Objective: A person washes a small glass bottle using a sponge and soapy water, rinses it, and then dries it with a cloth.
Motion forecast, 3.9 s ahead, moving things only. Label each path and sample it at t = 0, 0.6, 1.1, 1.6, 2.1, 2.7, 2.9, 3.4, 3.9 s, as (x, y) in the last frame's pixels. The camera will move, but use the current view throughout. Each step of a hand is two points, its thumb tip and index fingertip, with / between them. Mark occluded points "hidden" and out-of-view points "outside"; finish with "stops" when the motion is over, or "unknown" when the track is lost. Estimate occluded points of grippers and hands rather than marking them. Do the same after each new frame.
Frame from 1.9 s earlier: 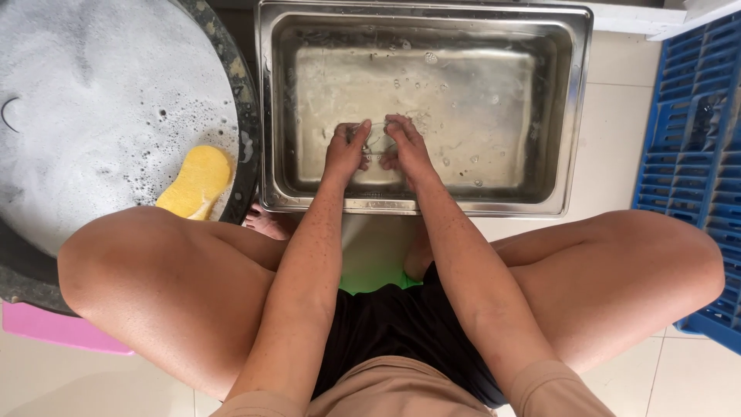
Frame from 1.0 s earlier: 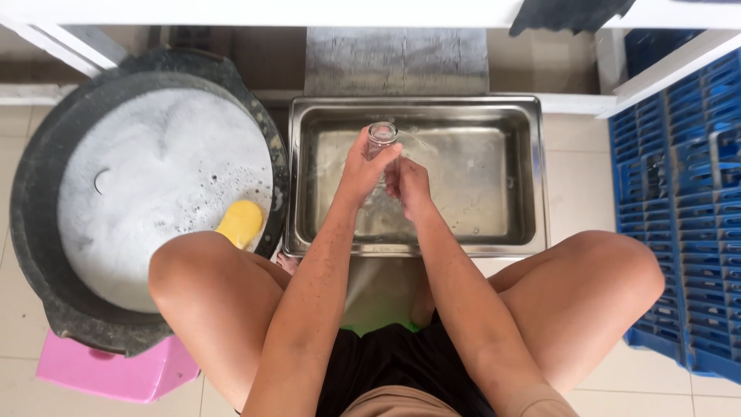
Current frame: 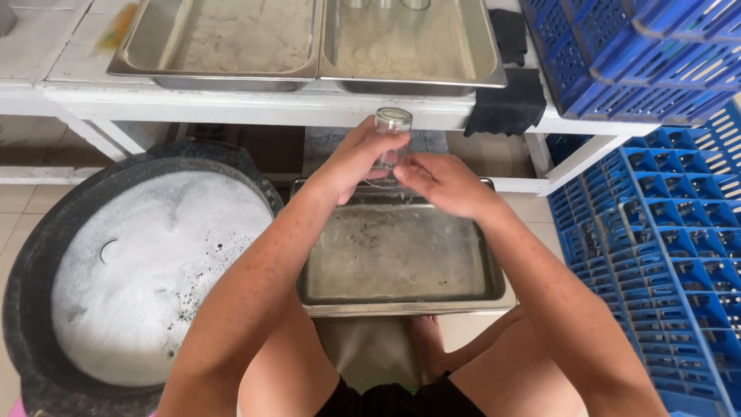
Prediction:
left hand: (411, 131)/(401, 128) (397, 129)/(408, 129) (395, 129)/(403, 122) (395, 129)/(401, 119) (397, 128)/(400, 112) (414, 151)/(403, 120) (401, 147)/(393, 118) (406, 151)/(395, 121) (408, 151)/(395, 122)
right hand: (392, 169)/(400, 180) (392, 161)/(399, 142) (386, 160)/(392, 142) (383, 159)/(391, 142) (385, 161)/(391, 139) (383, 168)/(391, 130) (381, 169)/(396, 120) (374, 175)/(387, 131) (375, 174)/(388, 131)

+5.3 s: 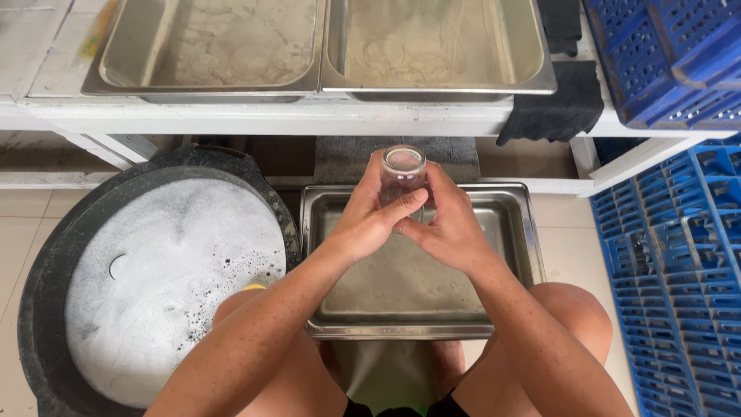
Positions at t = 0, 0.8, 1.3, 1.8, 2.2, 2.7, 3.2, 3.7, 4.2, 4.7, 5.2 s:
small clear drinking glass: (403, 177) (403, 180) (406, 190) (400, 192) (396, 194) (377, 188) (380, 197) (383, 195) (386, 192) (392, 186) (382, 185)
dark gray cloth: (555, 107) (555, 107) (555, 107) (556, 106) (459, 173) (433, 166) (386, 180) (389, 172) (404, 176) (415, 172) (400, 174)
left hand: (426, 191)/(413, 153) (403, 166)/(415, 151) (424, 177)/(414, 162) (413, 173)/(410, 166) (406, 169)/(402, 170) (371, 162)/(375, 167) (373, 167)/(386, 156) (371, 169)/(384, 155) (385, 175)/(395, 175) (388, 174)/(394, 175) (369, 164)/(385, 165)
right hand: (386, 217)/(403, 169) (383, 215)/(400, 171) (451, 152)/(438, 150) (493, 133)/(510, 121) (476, 156)/(481, 152) (467, 156)/(457, 160) (400, 208)/(406, 151) (392, 205)/(409, 140) (414, 194)/(429, 139) (428, 185)/(425, 143) (404, 196)/(426, 134)

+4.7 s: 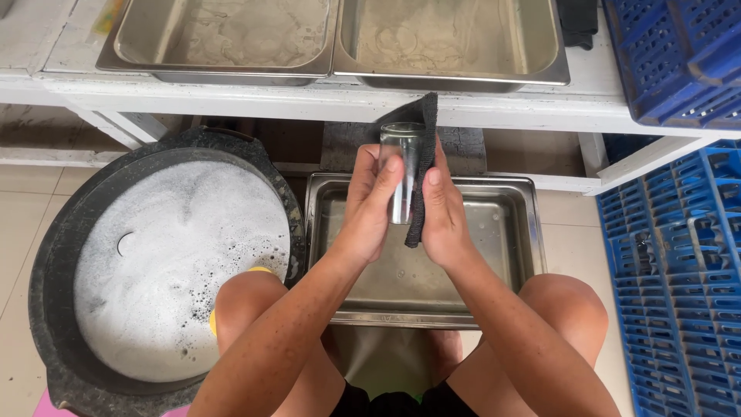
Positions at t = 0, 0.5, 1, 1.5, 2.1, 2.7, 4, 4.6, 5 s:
small clear drinking glass: (401, 171) (391, 170) (395, 171) (402, 171) (406, 173) (409, 195) (396, 188) (391, 179) (388, 178)
dark gray cloth: (425, 156) (411, 157) (414, 161) (426, 158) (431, 158) (426, 175) (382, 191) (383, 184) (378, 175)
left hand: (398, 158)/(403, 161) (379, 149)/(394, 151) (396, 158)/(400, 143) (391, 160)/(416, 162) (386, 157)/(412, 173) (401, 161)/(424, 176) (384, 161)/(398, 136) (369, 146)/(403, 137) (363, 136)/(389, 133)
right hand: (437, 172)/(435, 130) (412, 181)/(437, 120) (412, 185)/(436, 123) (435, 177)/(443, 128) (432, 183)/(445, 131) (425, 179)/(434, 131) (380, 258)/(374, 180) (377, 234)/(362, 187) (376, 224)/(356, 175)

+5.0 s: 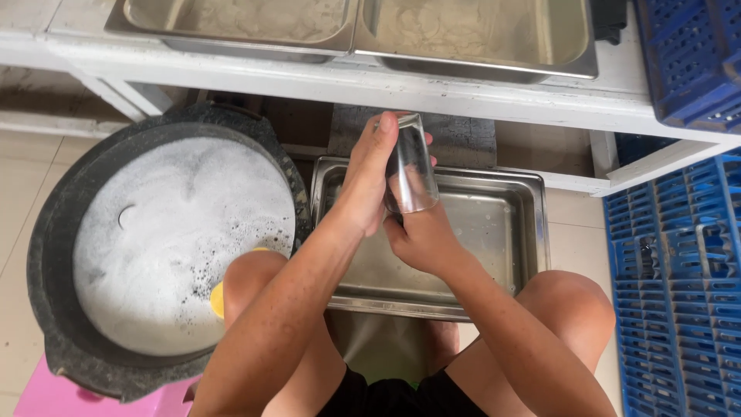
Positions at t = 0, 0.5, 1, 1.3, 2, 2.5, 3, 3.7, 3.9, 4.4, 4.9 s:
small clear drinking glass: (409, 163) (411, 166) (414, 162) (397, 172) (370, 146) (387, 164) (399, 151) (406, 151) (408, 148) (397, 150) (417, 184)
dark gray cloth: (405, 156) (408, 160) (411, 155) (394, 184) (442, 138) (401, 149) (410, 141) (446, 126) (442, 125) (433, 134) (434, 148)
left hand: (390, 117)/(411, 117) (386, 119)/(404, 109) (351, 109)/(395, 108) (415, 136)/(404, 120) (352, 96)/(356, 100) (363, 118)/(384, 141) (389, 127)/(407, 139) (404, 135)/(417, 133) (385, 129)/(411, 134) (398, 138)/(396, 127) (438, 183)/(433, 164)
right hand: (391, 211)/(374, 159) (401, 210)/(390, 172) (397, 208)/(396, 171) (370, 226)/(356, 178) (450, 167)/(439, 151) (401, 205)/(389, 155) (403, 211)/(389, 164) (429, 187)/(426, 135) (440, 179)/(440, 124) (437, 188)/(434, 132) (463, 186)/(434, 141)

